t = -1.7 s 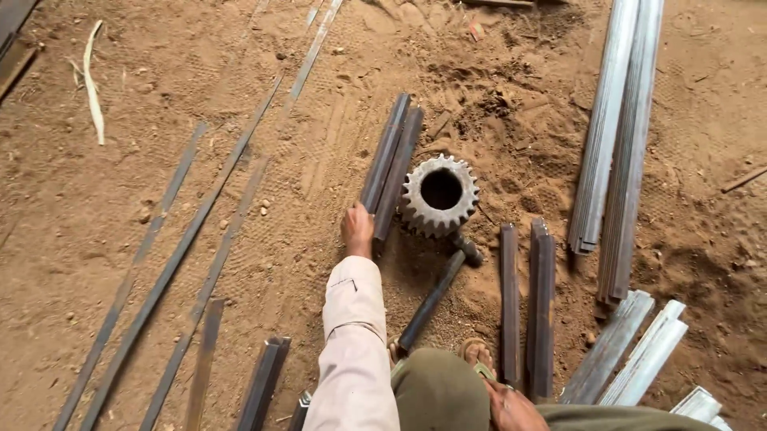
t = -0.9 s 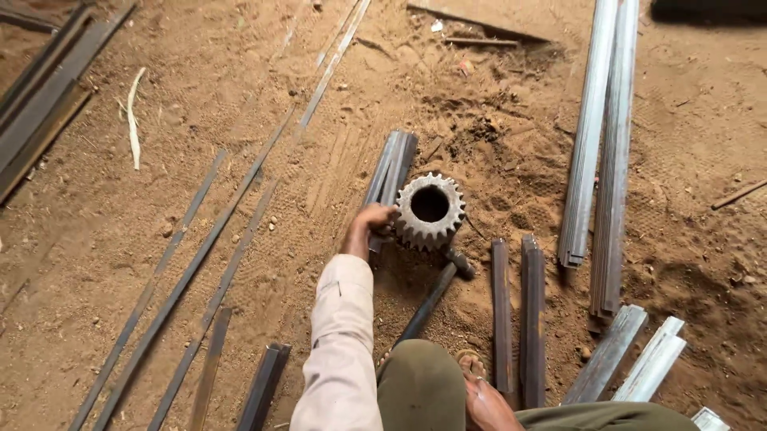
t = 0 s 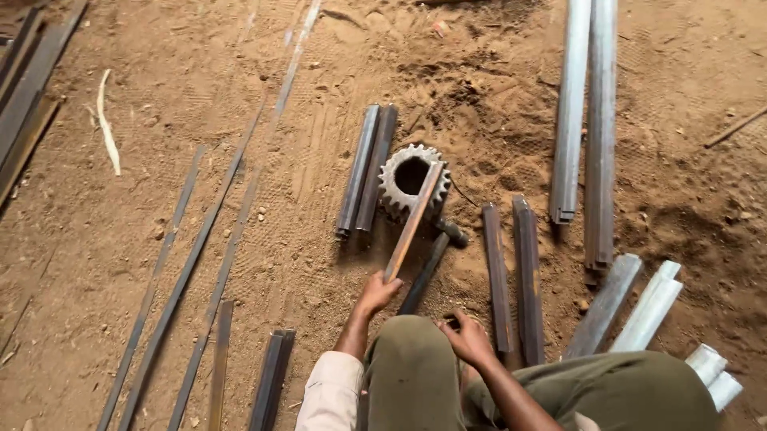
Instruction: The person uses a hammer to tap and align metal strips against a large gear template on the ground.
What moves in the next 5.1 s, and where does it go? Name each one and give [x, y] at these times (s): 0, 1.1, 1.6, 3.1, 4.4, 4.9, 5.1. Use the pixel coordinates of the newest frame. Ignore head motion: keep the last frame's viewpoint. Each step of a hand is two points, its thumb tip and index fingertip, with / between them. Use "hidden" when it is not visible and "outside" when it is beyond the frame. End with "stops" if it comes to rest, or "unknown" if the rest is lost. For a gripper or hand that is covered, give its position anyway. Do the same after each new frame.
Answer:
hammer: [431, 261] [446, 278] [568, 257] [475, 220] [465, 224] stops
short dark steel angle bar: [413, 221] [398, 169] [405, 180] [431, 88] [432, 179] [440, 168] [428, 175]
left hand: [398, 282]/[388, 280] [402, 173]/[422, 190] [416, 240]/[406, 242] [411, 182]/[405, 180] [428, 183]/[443, 197] [433, 164]/[446, 178] [431, 187]/[438, 195]
right hand: [437, 330]/[446, 321] [437, 308]/[453, 313] [487, 255]/[487, 237] [469, 257]/[488, 252] [459, 267]/[472, 266] [460, 270]/[469, 270] [461, 270]/[470, 282]

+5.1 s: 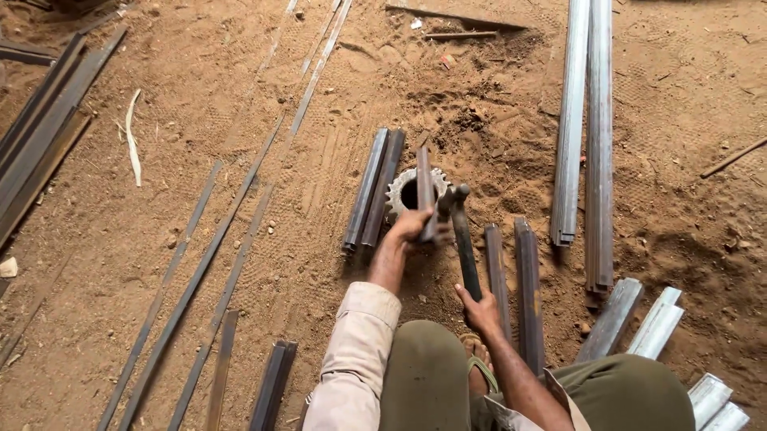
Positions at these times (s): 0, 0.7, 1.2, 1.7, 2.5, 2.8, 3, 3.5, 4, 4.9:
hammer: [464, 243] [449, 228] [483, 161] [459, 266] [447, 280] [443, 285] stops
short dark steel angle bar: [425, 195] [419, 196] [413, 214] [407, 230] [500, 254] [489, 279] [490, 279] [493, 266] stops
short gray steel angle bar: [383, 187] [383, 187] [383, 187] [383, 187] [383, 187] [383, 187] [383, 187] [383, 187] [383, 187] [424, 156]
left hand: [429, 206]/[436, 214] [425, 244]/[425, 249] [418, 269]/[418, 275] [413, 285]/[403, 283] [499, 262]/[483, 243] [483, 256]/[468, 245] [483, 266]/[466, 250] [520, 301]/[495, 273] [495, 251]/[491, 236] [475, 221]/[470, 218]
right hand: [456, 288]/[465, 300] [453, 276]/[459, 274] [450, 242]/[458, 238] [456, 320]/[472, 310] [492, 274]/[513, 276] [482, 316]/[503, 315] [488, 314]/[505, 313] [450, 291]/[465, 287] [370, 227]/[389, 234] [449, 156]/[435, 167]

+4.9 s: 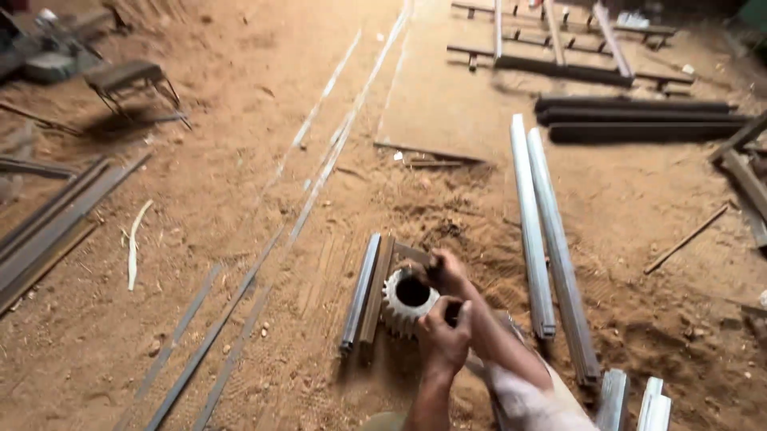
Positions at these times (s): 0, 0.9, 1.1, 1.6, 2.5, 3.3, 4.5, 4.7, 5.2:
hammer: [433, 384] [433, 384] [433, 384] [433, 384] [448, 417] [453, 427] [580, 275] [535, 291] [460, 340]
short gray steel angle bar: [411, 254] [430, 318] [422, 301] [411, 324] [420, 325] [430, 319] [422, 333] [421, 332] [414, 341]
left hand: [468, 302]/[463, 301] [444, 311]/[447, 320] [435, 310]/[440, 313] [420, 373]/[410, 359] [420, 344]/[425, 340] [435, 324]/[444, 334] [431, 382]/[434, 390] [431, 386]/[434, 396] [424, 392]/[418, 390]
right hand: [433, 254]/[421, 263] [466, 351]/[448, 356] [471, 372]/[459, 387] outside outside outside [501, 356]/[499, 353] [483, 355]/[483, 354] [475, 393]/[485, 385]

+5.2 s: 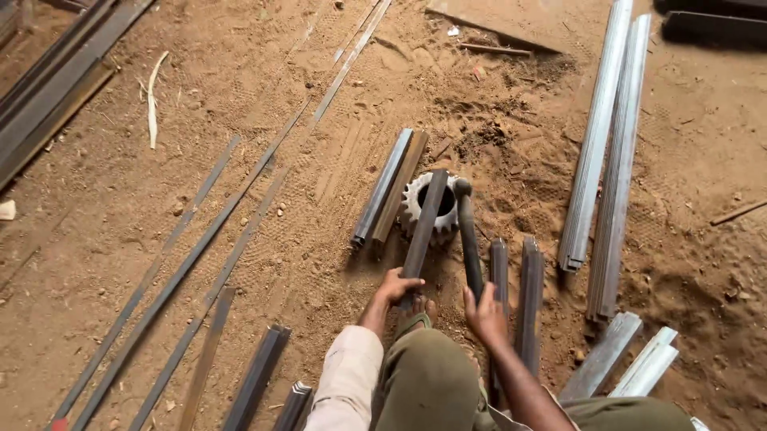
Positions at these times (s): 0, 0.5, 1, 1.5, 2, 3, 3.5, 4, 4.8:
hammer: [469, 239] [475, 252] [472, 248] [474, 251] [474, 251] [591, 147] [486, 200] [491, 251] [499, 245]
short gray steel angle bar: [423, 233] [482, 73] [440, 191] [452, 194] [435, 205] [436, 221] [431, 231] [449, 198] [435, 201]
left hand: [423, 278]/[418, 276] [432, 183]/[438, 166] [446, 227]/[441, 224] [453, 199]/[466, 215] [446, 231]/[452, 237] [437, 266]/[440, 272] [429, 277]/[431, 285] [450, 202]/[459, 218] [429, 252]/[416, 251]
right hand: [470, 286]/[482, 283] [470, 298]/[481, 300] [463, 294]/[475, 296] [464, 296]/[480, 293] [464, 297]/[469, 306] [497, 250]/[506, 235] [476, 257]/[476, 267] [483, 292]/[488, 299] [476, 303]/[485, 305]

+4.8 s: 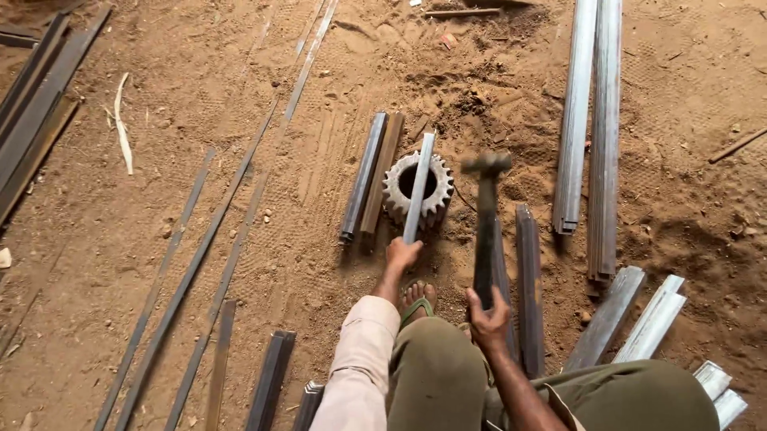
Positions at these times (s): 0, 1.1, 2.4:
hammer: [485, 227] [456, 272] [481, 328]
short gray steel angle bar: [419, 189] [385, 247] [507, 274]
left hand: [422, 242]/[409, 243] [388, 294]/[368, 289] [541, 221]/[523, 213]
right hand: [471, 290]/[482, 291] [458, 321]/[473, 310] [507, 323]/[527, 319]

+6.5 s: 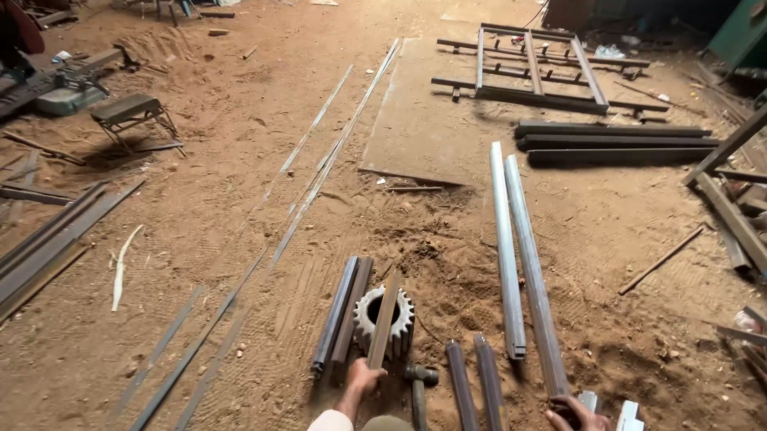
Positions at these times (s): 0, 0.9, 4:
short rusty brown angle bar: [383, 321] [384, 257] [377, 320]
left hand: [387, 373]/[373, 367] [381, 303]/[366, 303] [382, 362]/[367, 357]
right hand: [548, 411]/[553, 399] [493, 380]/[497, 361] [438, 382]/[437, 377]

